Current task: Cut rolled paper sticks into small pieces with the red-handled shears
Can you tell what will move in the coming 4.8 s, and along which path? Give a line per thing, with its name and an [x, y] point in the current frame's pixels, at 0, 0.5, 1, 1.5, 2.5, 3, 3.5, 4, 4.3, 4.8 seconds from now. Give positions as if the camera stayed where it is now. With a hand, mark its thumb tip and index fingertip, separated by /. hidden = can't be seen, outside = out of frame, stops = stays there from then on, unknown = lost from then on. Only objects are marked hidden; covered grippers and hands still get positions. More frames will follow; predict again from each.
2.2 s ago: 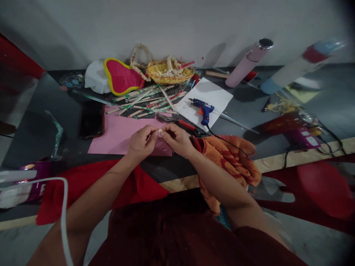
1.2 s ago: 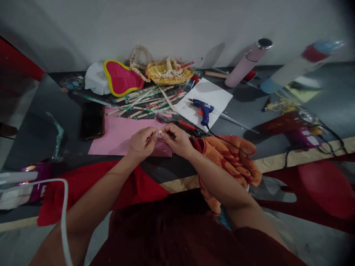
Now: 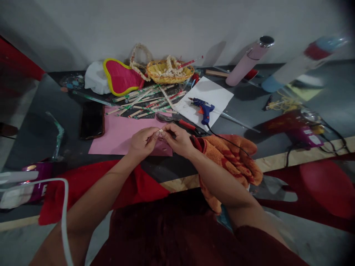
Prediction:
red-handled shears: [180, 121] [180, 121] [180, 121] [180, 121] [180, 121] [180, 121] [180, 122] [191, 106] [192, 105] [171, 122]
small rolled paper stick piece: [160, 132] [160, 131] [161, 130] [161, 130] [161, 131] [155, 127] [154, 126] [151, 124] [148, 122] [140, 116]
left hand: [159, 134]/[162, 133] [160, 133]/[162, 133] [160, 132]/[161, 135] [160, 132]/[162, 135] [159, 133]/[160, 136] [156, 129]/[157, 132] [154, 128]/[155, 133] [151, 126]/[153, 131] [148, 123]/[151, 128] [141, 119]/[145, 126]
right hand: [162, 133]/[162, 134] [162, 133]/[161, 133] [162, 132]/[161, 133] [163, 132]/[162, 133] [163, 132]/[162, 133] [166, 132]/[161, 129] [175, 132]/[180, 128] [185, 119]/[185, 116] [186, 123]/[182, 113] [177, 134]/[169, 125]

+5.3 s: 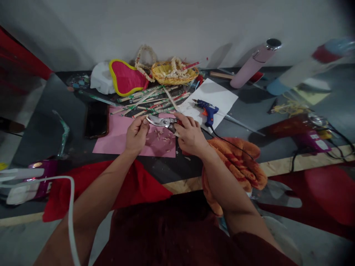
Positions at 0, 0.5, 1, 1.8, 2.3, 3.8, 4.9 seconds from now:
small rolled paper stick piece: [146, 117] [147, 120] [147, 122] [147, 124] stops
left hand: [148, 120]/[149, 127] [152, 124]/[151, 130] [151, 124]/[152, 132] [151, 124]/[153, 131] [152, 124]/[152, 133] [152, 127]/[155, 135] [152, 127]/[152, 133]
right hand: [180, 135]/[172, 127] [180, 137]/[171, 129] [172, 136]/[171, 118] [175, 134]/[171, 119] [175, 134]/[170, 121] [179, 135]/[171, 119] [177, 134]/[170, 123]

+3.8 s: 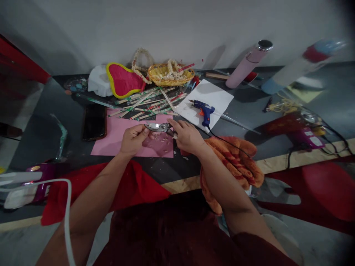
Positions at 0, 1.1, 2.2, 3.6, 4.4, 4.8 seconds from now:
red-handled shears: [172, 131] [170, 132] [171, 130] [181, 122] stops
small rolled paper stick piece: [145, 127] [142, 127] [144, 126] [151, 125] [162, 135] [157, 132]
left hand: [149, 128]/[152, 135] [148, 128]/[149, 134] [150, 128]/[151, 133] [150, 126]/[152, 128] [157, 138]/[160, 140] [156, 132]/[158, 132]
right hand: [176, 135]/[168, 120] [174, 134]/[167, 124] [175, 135]/[168, 121] [175, 132]/[180, 116] [164, 134]/[164, 145] [168, 133]/[165, 144]

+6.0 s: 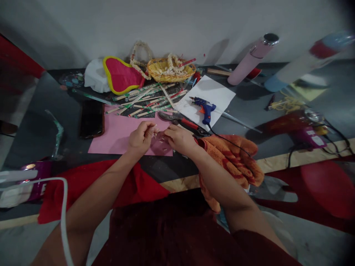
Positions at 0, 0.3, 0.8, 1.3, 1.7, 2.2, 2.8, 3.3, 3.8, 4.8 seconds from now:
small rolled paper stick piece: [155, 126] [157, 128] [161, 131] stops
left hand: [154, 128]/[154, 125] [155, 130]/[156, 127] [160, 133]/[160, 132] [161, 135]/[162, 134] [161, 135]/[162, 136] [160, 133]/[160, 134] [161, 133]/[161, 136] [161, 134]/[161, 135] [162, 134]/[161, 136] [159, 135]/[159, 132]
right hand: [167, 137]/[163, 136] [163, 132]/[164, 133] [161, 132]/[163, 132] [165, 131]/[164, 134] [165, 131]/[165, 136] [162, 135]/[163, 135] [162, 134]/[163, 135] [162, 134]/[163, 135] [166, 131]/[164, 133] [161, 135]/[161, 134]

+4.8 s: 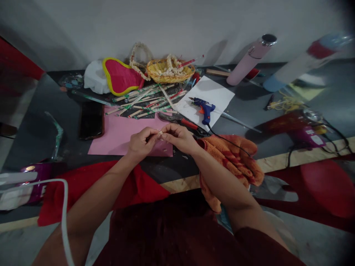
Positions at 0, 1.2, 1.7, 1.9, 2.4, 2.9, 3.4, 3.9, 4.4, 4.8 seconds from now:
red-handled shears: [181, 121] [181, 121] [181, 121] [181, 121] [181, 121] [181, 121] [181, 121] [188, 108] [172, 123] [171, 124]
small rolled paper stick piece: [160, 133] [161, 134] [160, 135] [160, 135] [160, 135] [159, 130] [155, 127] [150, 122] [144, 117] [144, 119]
left hand: [159, 135]/[159, 133] [159, 137]/[159, 133] [158, 137]/[160, 135] [159, 137]/[160, 135] [159, 136]/[159, 135] [157, 133]/[156, 131] [155, 129]/[154, 129] [151, 124]/[151, 126] [146, 121]/[145, 122] [148, 122]/[148, 124]
right hand: [161, 135]/[161, 134] [163, 132]/[164, 137] [163, 133]/[163, 137] [163, 134]/[163, 137] [163, 134]/[163, 137] [167, 131]/[161, 131] [178, 127]/[182, 126] [182, 119]/[185, 118] [178, 131]/[172, 124] [172, 133]/[169, 126]

